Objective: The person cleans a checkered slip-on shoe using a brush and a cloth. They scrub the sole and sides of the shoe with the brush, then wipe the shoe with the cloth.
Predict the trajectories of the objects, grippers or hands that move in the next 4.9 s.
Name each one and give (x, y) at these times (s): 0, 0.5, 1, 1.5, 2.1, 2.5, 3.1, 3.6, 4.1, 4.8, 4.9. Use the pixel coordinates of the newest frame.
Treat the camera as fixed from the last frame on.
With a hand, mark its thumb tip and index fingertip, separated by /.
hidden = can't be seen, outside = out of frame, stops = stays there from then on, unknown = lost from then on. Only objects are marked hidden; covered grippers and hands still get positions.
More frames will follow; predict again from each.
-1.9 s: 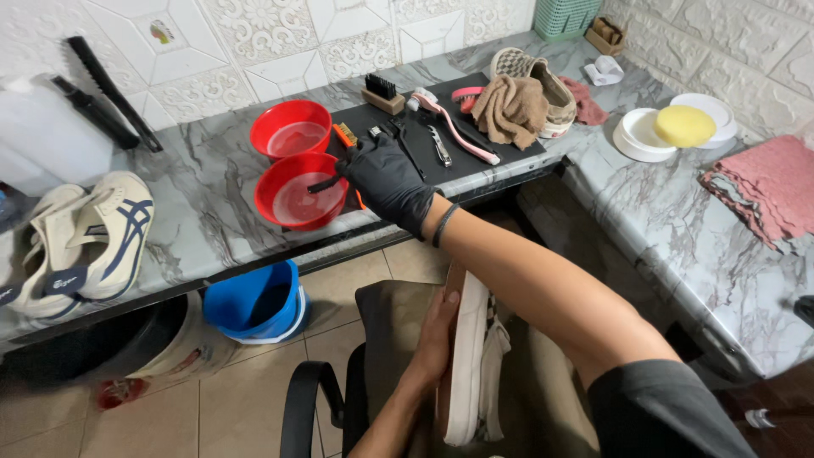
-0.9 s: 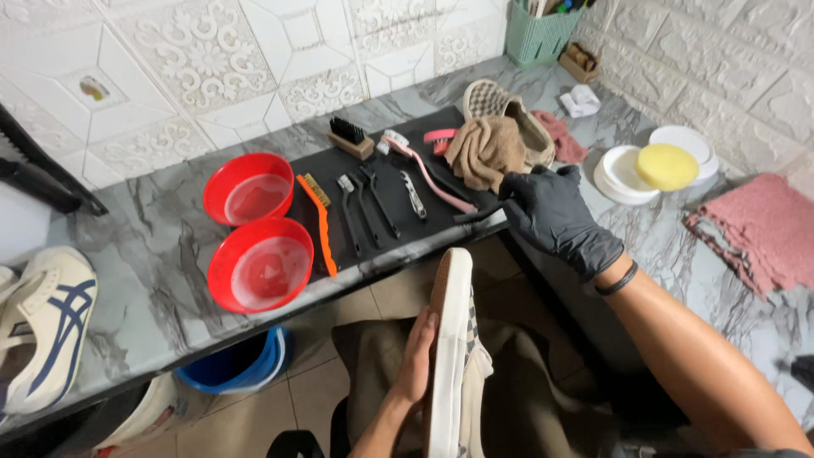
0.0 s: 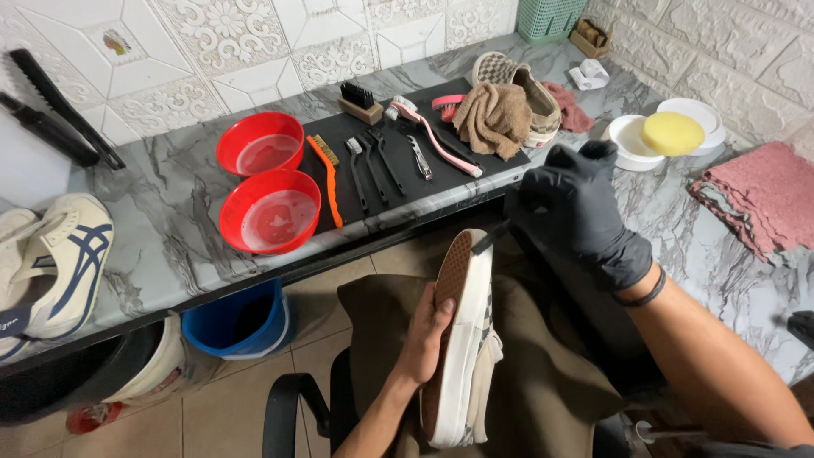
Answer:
checkered slip-on shoe: (460, 341) (463, 347) (461, 343) (456, 342) (461, 342) (457, 341) (452, 331) (451, 335) (452, 331) (444, 325) (450, 331)
small black brush: (491, 238) (488, 275) (470, 315) (472, 280) (475, 273) (462, 327) (452, 352) (450, 331) (454, 314) (442, 349) (451, 336)
left hand: (452, 308)/(460, 306) (457, 321)/(461, 313) (454, 316)/(460, 306) (445, 314)/(456, 306) (450, 313)/(460, 300) (451, 310)/(460, 306) (439, 301)/(449, 294) (446, 294)/(429, 287) (443, 296)/(443, 294) stops
right hand: (508, 202)/(531, 222) (504, 218)/(521, 239) (481, 249)/(513, 269) (482, 253)/(514, 260) (490, 243)/(523, 255) (482, 277)/(506, 288) (477, 298)/(488, 317) (469, 313)/(477, 322) (478, 298)/(483, 298) (456, 313)/(475, 323) (466, 307)/(483, 312)

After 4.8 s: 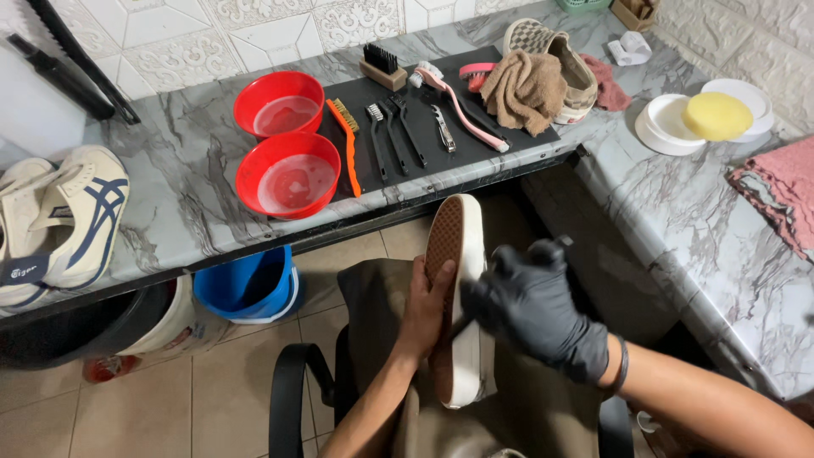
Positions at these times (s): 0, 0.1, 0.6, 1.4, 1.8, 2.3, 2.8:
checkered slip-on shoe: (458, 303) (464, 309) (458, 299) (455, 306) (443, 309) (440, 307) (456, 296)
small black brush: (460, 326) (469, 313) (460, 371) (521, 167) (413, 108) (414, 126) (414, 126)
tan cloth: (524, 90) (524, 90) (524, 90) (524, 90) (524, 90) (513, 79) (578, 191)
left hand: (455, 270)/(449, 267) (458, 273)/(452, 270) (450, 274)/(448, 269) (438, 261)/(433, 253) (416, 277)/(433, 270) (411, 277)/(427, 281) (442, 269)/(444, 264)
right hand: (473, 290)/(492, 301) (484, 285)/(501, 292) (466, 318)/(487, 325) (510, 162)/(511, 160) (419, 122)/(421, 116) (531, 86)/(554, 38) (604, 184)/(617, 186)

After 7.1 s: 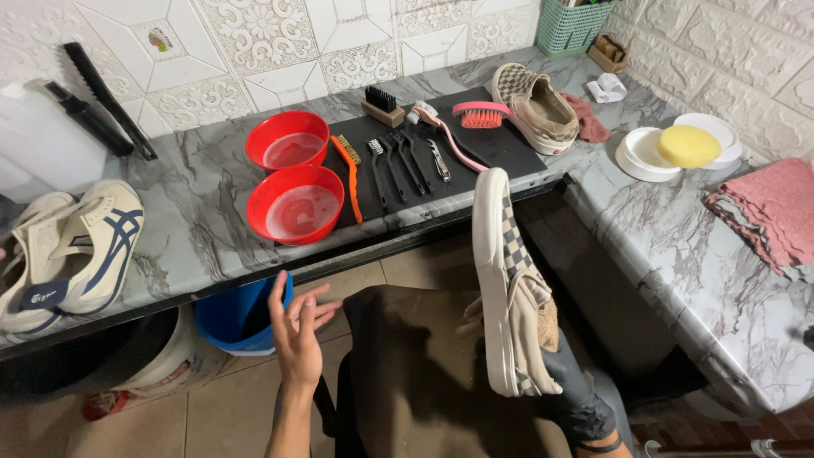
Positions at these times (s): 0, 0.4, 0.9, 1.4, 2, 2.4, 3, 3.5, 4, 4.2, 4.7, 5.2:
checkered slip-on shoe: (511, 286) (545, 280) (575, 298) (509, 307) (462, 314) (459, 335) (427, 301) (456, 296) (461, 297) (444, 293) (429, 295) (420, 301)
tan cloth: (547, 324) (574, 328) (597, 351) (563, 353) (536, 354) (575, 343) (479, 392) (493, 364) (494, 363) (520, 351) (496, 353) (718, 237)
left hand: (309, 307)/(284, 279) (265, 310)/(200, 304) (306, 294)/(246, 276) (456, 320)/(458, 271) (429, 318)/(496, 311) (429, 332)/(480, 321) (408, 321)/(417, 309) (439, 314)/(445, 305) (444, 313)/(454, 297) (427, 306)/(440, 289) (414, 306)/(432, 296) (392, 305)/(414, 285)
right hand: (559, 347)/(558, 394) (552, 374)/(501, 357) (557, 388)/(517, 365) (537, 380)/(553, 355) (526, 391)/(524, 366) (561, 367)/(560, 327) (464, 394)/(450, 404) (502, 381)/(491, 346) (504, 378)/(494, 375) (531, 361)/(526, 324) (498, 346)/(482, 327) (737, 235)/(702, 241)

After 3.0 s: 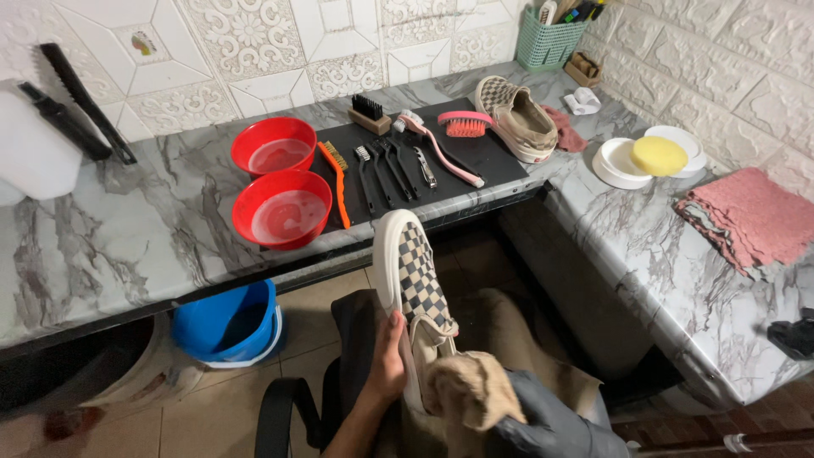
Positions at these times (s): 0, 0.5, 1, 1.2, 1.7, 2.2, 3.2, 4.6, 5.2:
checkered slip-on shoe: (415, 305) (444, 299) (449, 300) (433, 297) (418, 298) (409, 305) (413, 308) (424, 303) (453, 313)
tan cloth: (471, 392) (483, 366) (484, 364) (509, 352) (485, 355) (690, 238) (677, 256) (463, 358) (481, 360)
left hand: (397, 326)/(405, 314) (428, 317)/(434, 309) (433, 316)/(442, 301) (416, 310)/(428, 294) (404, 310)/(421, 300) (381, 309)/(402, 289) (392, 311)/(399, 287) (415, 311)/(428, 294) (443, 322)/(438, 289)
right hand: (457, 394)/(442, 405) (491, 383)/(479, 349) (492, 380)/(482, 377) (519, 362)/(512, 326) (487, 347)/(470, 331) (705, 237)/(674, 243) (676, 279)/(695, 279) (467, 380)/(451, 359) (477, 339)/(463, 322)

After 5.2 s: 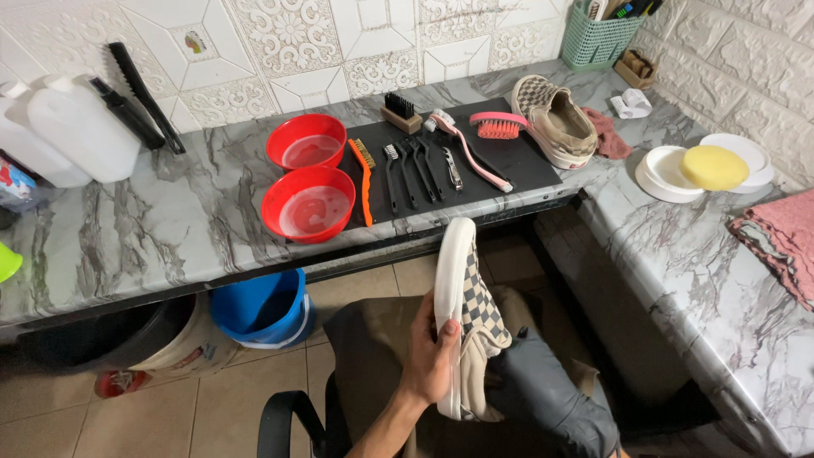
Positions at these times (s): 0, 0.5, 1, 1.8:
checkered slip-on shoe: (467, 318) (444, 311) (440, 332) (444, 334)
tan cloth: (493, 369) (489, 357) (698, 248) (668, 258)
left hand: (454, 327)/(455, 292) (420, 319)/(436, 304) (397, 328)/(487, 339) (409, 320)/(484, 343)
right hand: (492, 347)/(480, 328) (482, 351)/(474, 332) (760, 273)/(765, 249) (499, 262)/(510, 220)

